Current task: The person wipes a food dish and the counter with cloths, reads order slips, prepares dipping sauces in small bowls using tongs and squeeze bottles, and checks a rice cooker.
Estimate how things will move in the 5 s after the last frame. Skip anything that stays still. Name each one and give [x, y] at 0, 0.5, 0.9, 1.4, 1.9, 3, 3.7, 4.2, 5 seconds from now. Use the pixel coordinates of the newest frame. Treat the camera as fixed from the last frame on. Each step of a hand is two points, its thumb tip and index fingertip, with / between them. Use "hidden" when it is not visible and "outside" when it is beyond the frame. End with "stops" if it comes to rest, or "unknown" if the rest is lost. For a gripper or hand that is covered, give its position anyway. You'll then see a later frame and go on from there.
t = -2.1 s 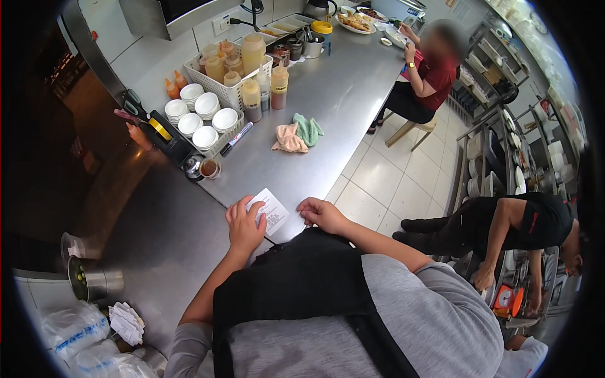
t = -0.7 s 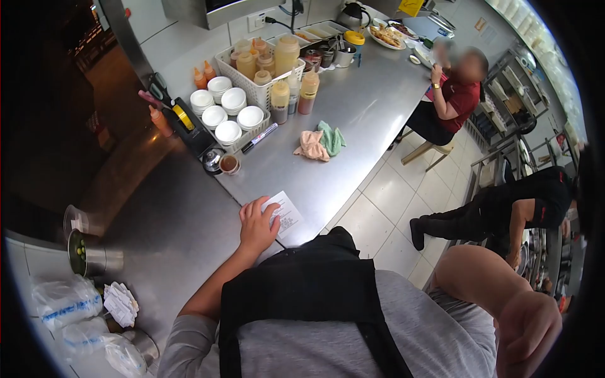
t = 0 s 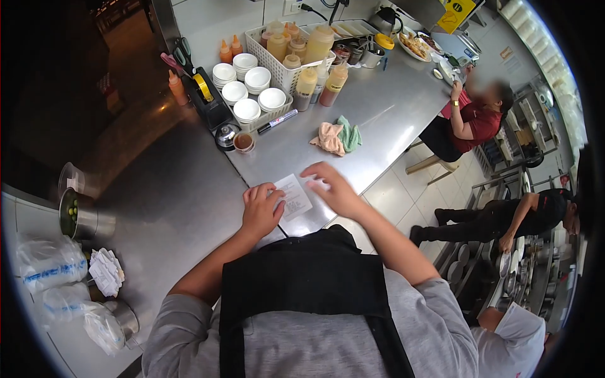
left hand: [282, 207]/[282, 196] [287, 205]/[284, 182] [275, 207]/[283, 192] [288, 205]/[292, 182] [287, 205]/[293, 182] [285, 206]/[288, 183] [284, 207]/[282, 188] [275, 202]/[271, 185] [280, 200]/[274, 185]
right hand: [306, 185]/[304, 175] [303, 200]/[301, 182] [307, 200]/[302, 182] [307, 200]/[302, 183] [307, 200]/[302, 182] outside [379, 301]/[378, 299] [369, 276]/[368, 273] [398, 271]/[391, 267]

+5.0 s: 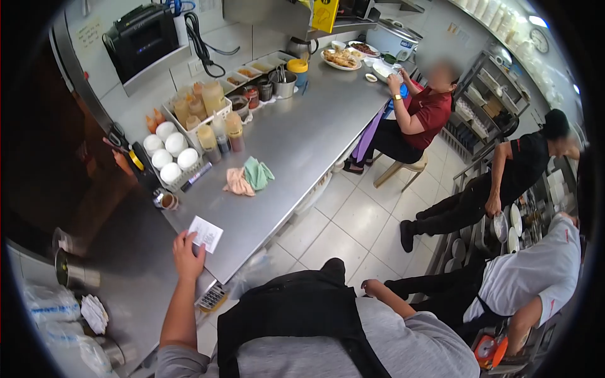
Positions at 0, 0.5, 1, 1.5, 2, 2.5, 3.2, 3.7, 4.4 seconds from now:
white paper order slip: [204, 233] [204, 233] [204, 233] [204, 233] [204, 233] [204, 233] [204, 233] [203, 237] [208, 215]
left hand: [202, 245]/[194, 232] [204, 247]/[200, 232] [211, 254]/[203, 232] [210, 253]/[203, 232] unknown
right hand: [368, 291]/[360, 288] [289, 273]/[288, 270] [313, 296]/[310, 292] [314, 294]/[313, 293] [303, 293]/[303, 288] [298, 299]/[301, 294] [274, 222]/[273, 200] [248, 246]/[244, 226] [248, 257]/[254, 230]

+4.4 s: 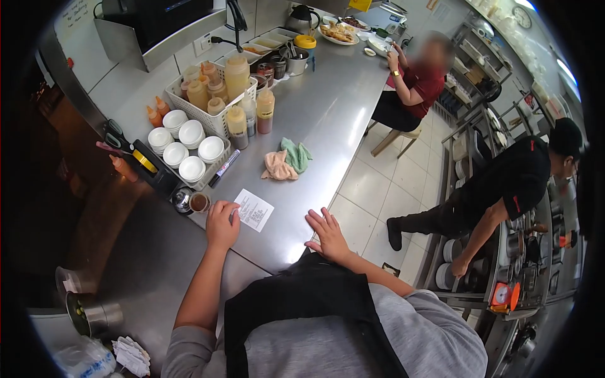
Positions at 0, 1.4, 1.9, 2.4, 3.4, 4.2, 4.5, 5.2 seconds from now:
green cloth: [297, 155] [297, 155] [297, 155] [297, 155] [297, 155] [297, 155] [297, 155] [337, 219]
peach cloth: [279, 166] [279, 166] [279, 166] [279, 166] [279, 166] [279, 166] [279, 166] [325, 239]
right hand: [304, 245]/[307, 215] [334, 227]/[326, 199] [334, 227]/[327, 198] unknown

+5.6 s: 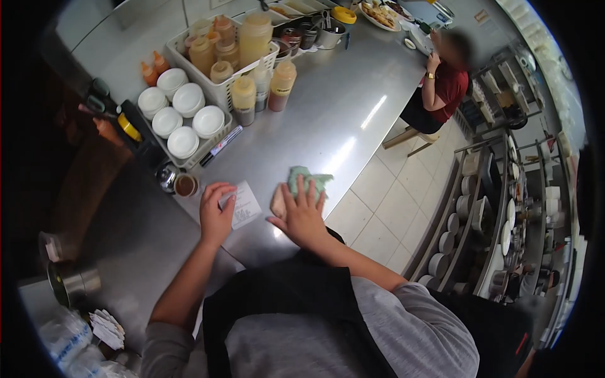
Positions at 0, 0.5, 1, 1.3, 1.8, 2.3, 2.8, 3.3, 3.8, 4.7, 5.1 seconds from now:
white paper order slip: [241, 205] [244, 211] [242, 211] [239, 209] [241, 208] [244, 203] [247, 197] [249, 200] [246, 192] stops
green cloth: [308, 183] [321, 65] [398, 85] [278, 181] [404, 100] [295, 242] [304, 165] stops
peach cloth: [282, 202] [303, 69] [386, 83] [269, 210] [390, 93] [305, 261] [313, 201] stops
left hand: [235, 198]/[235, 190] [242, 202]/[242, 191] [239, 201]/[239, 191] [240, 201]/[238, 190] [238, 199]/[237, 191] [242, 196]/[231, 179] [244, 196]/[236, 182] [240, 200]/[239, 182] [246, 216]/[239, 194] [247, 211]/[227, 185] [249, 210]/[229, 184]
right hand: [270, 218]/[285, 184] [304, 73]/[308, 57] [385, 83]/[391, 75] [289, 213]/[278, 194] [387, 96]/[396, 88] [318, 262]/[303, 255] [271, 240]/[261, 221] [269, 237]/[260, 219] [267, 216]/[264, 201] unknown

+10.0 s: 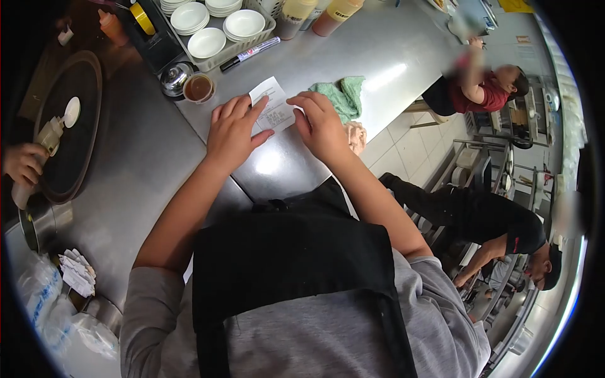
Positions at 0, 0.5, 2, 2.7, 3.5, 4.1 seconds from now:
peach cloth: [354, 137] [324, 126] [320, 126] [344, 138] stops
right hand: [296, 113]/[291, 103] [337, 124]/[337, 111] [328, 119]/[326, 108] [283, 115]/[280, 109] [292, 111]/[285, 106] [294, 101]/[287, 98]

